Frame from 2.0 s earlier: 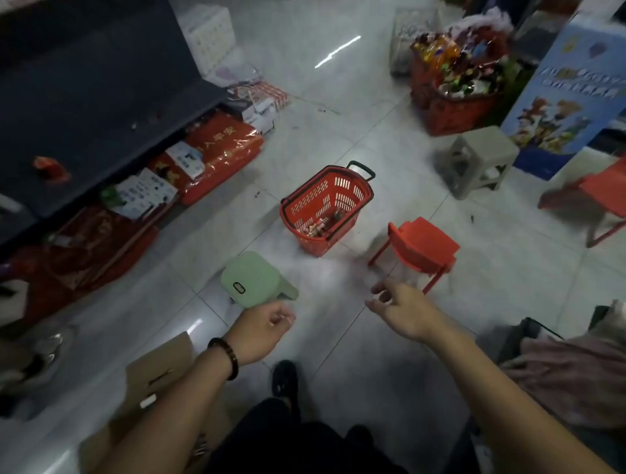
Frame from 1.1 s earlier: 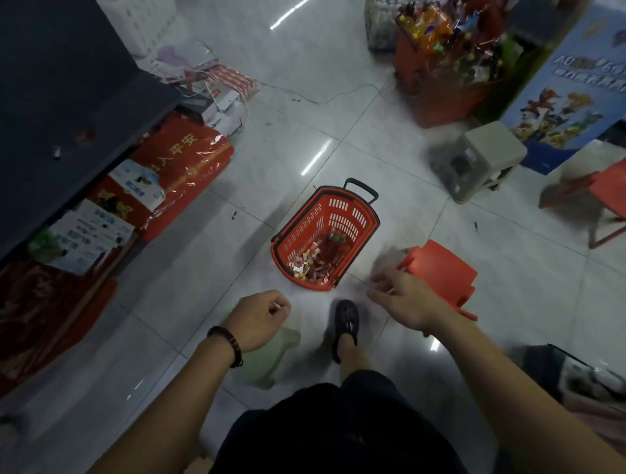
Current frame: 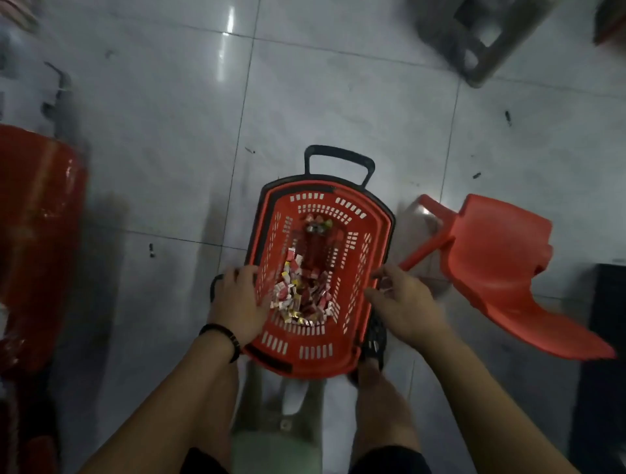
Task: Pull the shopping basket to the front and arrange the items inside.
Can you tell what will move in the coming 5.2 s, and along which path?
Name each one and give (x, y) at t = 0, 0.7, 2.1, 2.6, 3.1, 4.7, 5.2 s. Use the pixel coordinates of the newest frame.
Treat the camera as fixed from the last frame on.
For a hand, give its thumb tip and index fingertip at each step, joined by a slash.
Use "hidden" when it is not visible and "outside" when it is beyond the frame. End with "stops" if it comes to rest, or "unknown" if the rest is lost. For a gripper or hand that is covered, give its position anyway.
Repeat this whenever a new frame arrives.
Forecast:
red shopping basket: (315, 274) (314, 280) (314, 316) stops
small shiny packet with yellow tip: hidden hidden hidden hidden hidden (315, 337) (334, 299)
small pink and white packet: hidden hidden hidden hidden hidden (307, 317) (325, 280)
left hand: (273, 293)/(259, 272) (262, 261)/(250, 236) unknown
right hand: (363, 287)/(369, 277) (361, 281)/(368, 251) (331, 343)/(333, 338) (330, 341)/(335, 339) (328, 343)/(335, 340) (318, 340)/(314, 345) (323, 312)/(326, 306)

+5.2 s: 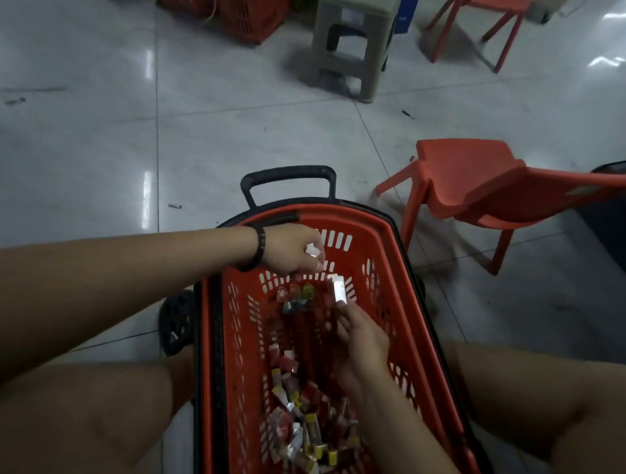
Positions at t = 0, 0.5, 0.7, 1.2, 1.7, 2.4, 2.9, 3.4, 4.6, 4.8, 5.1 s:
small shiny packet with yellow tip: (338, 290) (324, 292) hidden hidden hidden hidden (326, 292) stops
small pink and white packet: (313, 250) (292, 264) (287, 261) (295, 267) (288, 270) (284, 255) (279, 308) (267, 301) stops
left hand: (324, 265)/(322, 260) (283, 273)/(296, 270) (282, 273)/(289, 266) (295, 276)/(291, 269) (283, 266)/(284, 259) (276, 255)/(271, 245) (221, 265)/(199, 259) (227, 281)/(214, 266) (265, 335)/(257, 331) stops
right hand: (332, 309)/(332, 304) (321, 285)/(299, 285) unknown

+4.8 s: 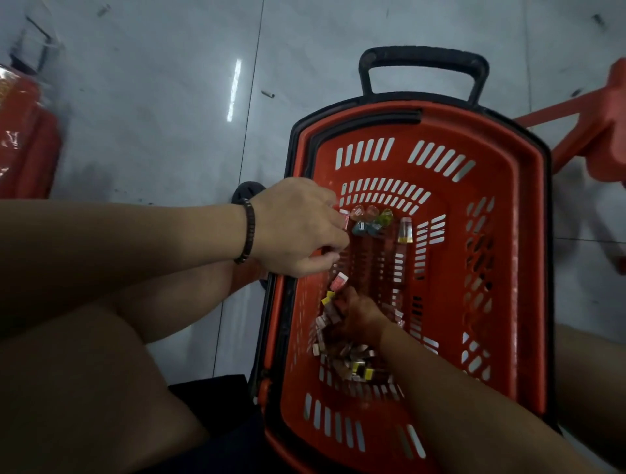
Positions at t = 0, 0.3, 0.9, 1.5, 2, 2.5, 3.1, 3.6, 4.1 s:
small pink and white packet: hidden hidden (357, 295) (417, 336) (451, 326) (408, 260) (382, 177) (346, 211) (345, 211)
small shiny packet with yellow tip: hidden hidden (342, 311) outside outside (436, 312) (385, 108) (342, 108) (357, 107)
left hand: (347, 249)/(336, 245) (347, 254)/(339, 245) (342, 256)/(333, 248) (409, 307)/(423, 307) (402, 287)/(426, 295) (410, 232)/(434, 254) (379, 139)/(368, 159) (358, 150)/(348, 150) (356, 146)/(353, 146)
right hand: (326, 316)/(340, 292) (325, 315)/(333, 292) (341, 310)/(347, 307) (387, 368)/(372, 322) (449, 337)/(454, 324) (441, 269)/(426, 247) (379, 191)/(380, 184) (334, 210)/(337, 229) (333, 217)/(331, 223)

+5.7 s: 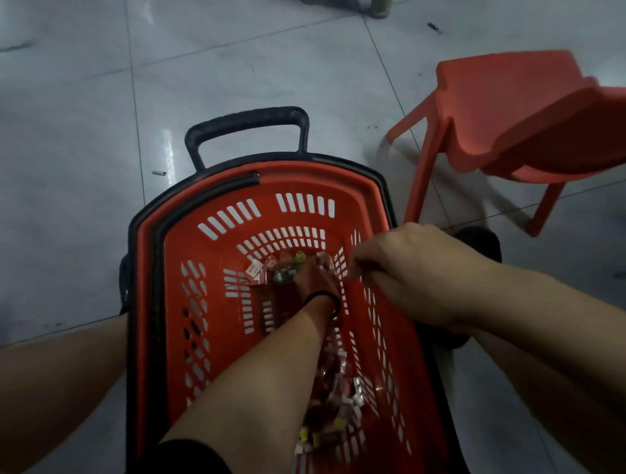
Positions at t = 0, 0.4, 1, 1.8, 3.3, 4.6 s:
left hand: (321, 258)/(316, 261) (319, 267)/(318, 268) (322, 266)/(322, 268) (354, 386)/(327, 343) (338, 360)/(333, 354) (186, 218)/(215, 210)
right hand: (357, 264)/(360, 278) (349, 265)/(346, 269) (347, 264)/(348, 266) (344, 327)/(351, 301) (334, 306)/(349, 293) (222, 245)/(244, 242)

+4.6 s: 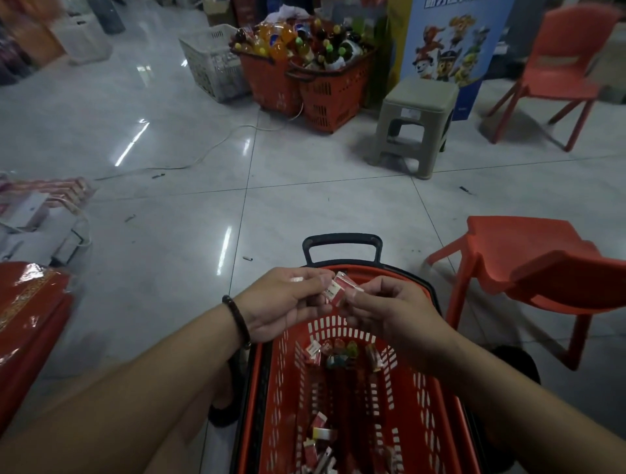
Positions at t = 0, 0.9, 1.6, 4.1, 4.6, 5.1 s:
small pink and white packet: (337, 289) (316, 292) (311, 340) stops
small pink and white packet: hidden (295, 269) (320, 300) (314, 373) stops
left hand: (328, 281)/(337, 281) (308, 281)/(307, 285) (287, 300)/(290, 295) unknown
right hand: (350, 296)/(353, 300) (323, 300)/(321, 302) (302, 347)/(304, 356) (303, 459)/(309, 421) (303, 455)/(306, 431) (326, 396)/(329, 393)

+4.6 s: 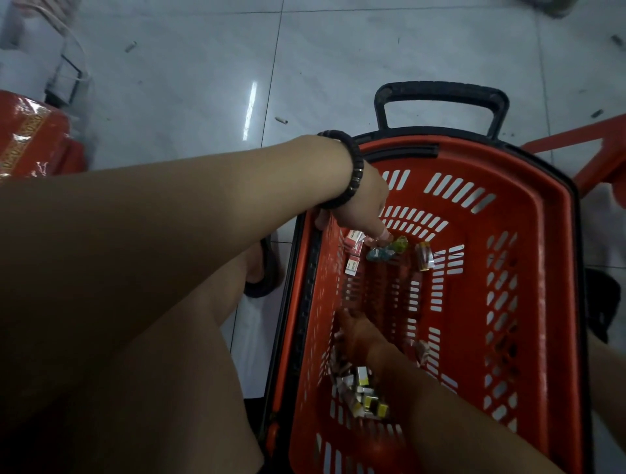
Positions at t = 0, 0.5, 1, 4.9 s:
small pink and white packet: hidden (369, 309) (460, 278) (387, 206)
small shiny wrapped packet: hidden (393, 297) (535, 258) (429, 250)
right hand: (333, 337)/(337, 315) (380, 307)/(386, 306) (476, 268)/(479, 263) (424, 244)/(412, 241)

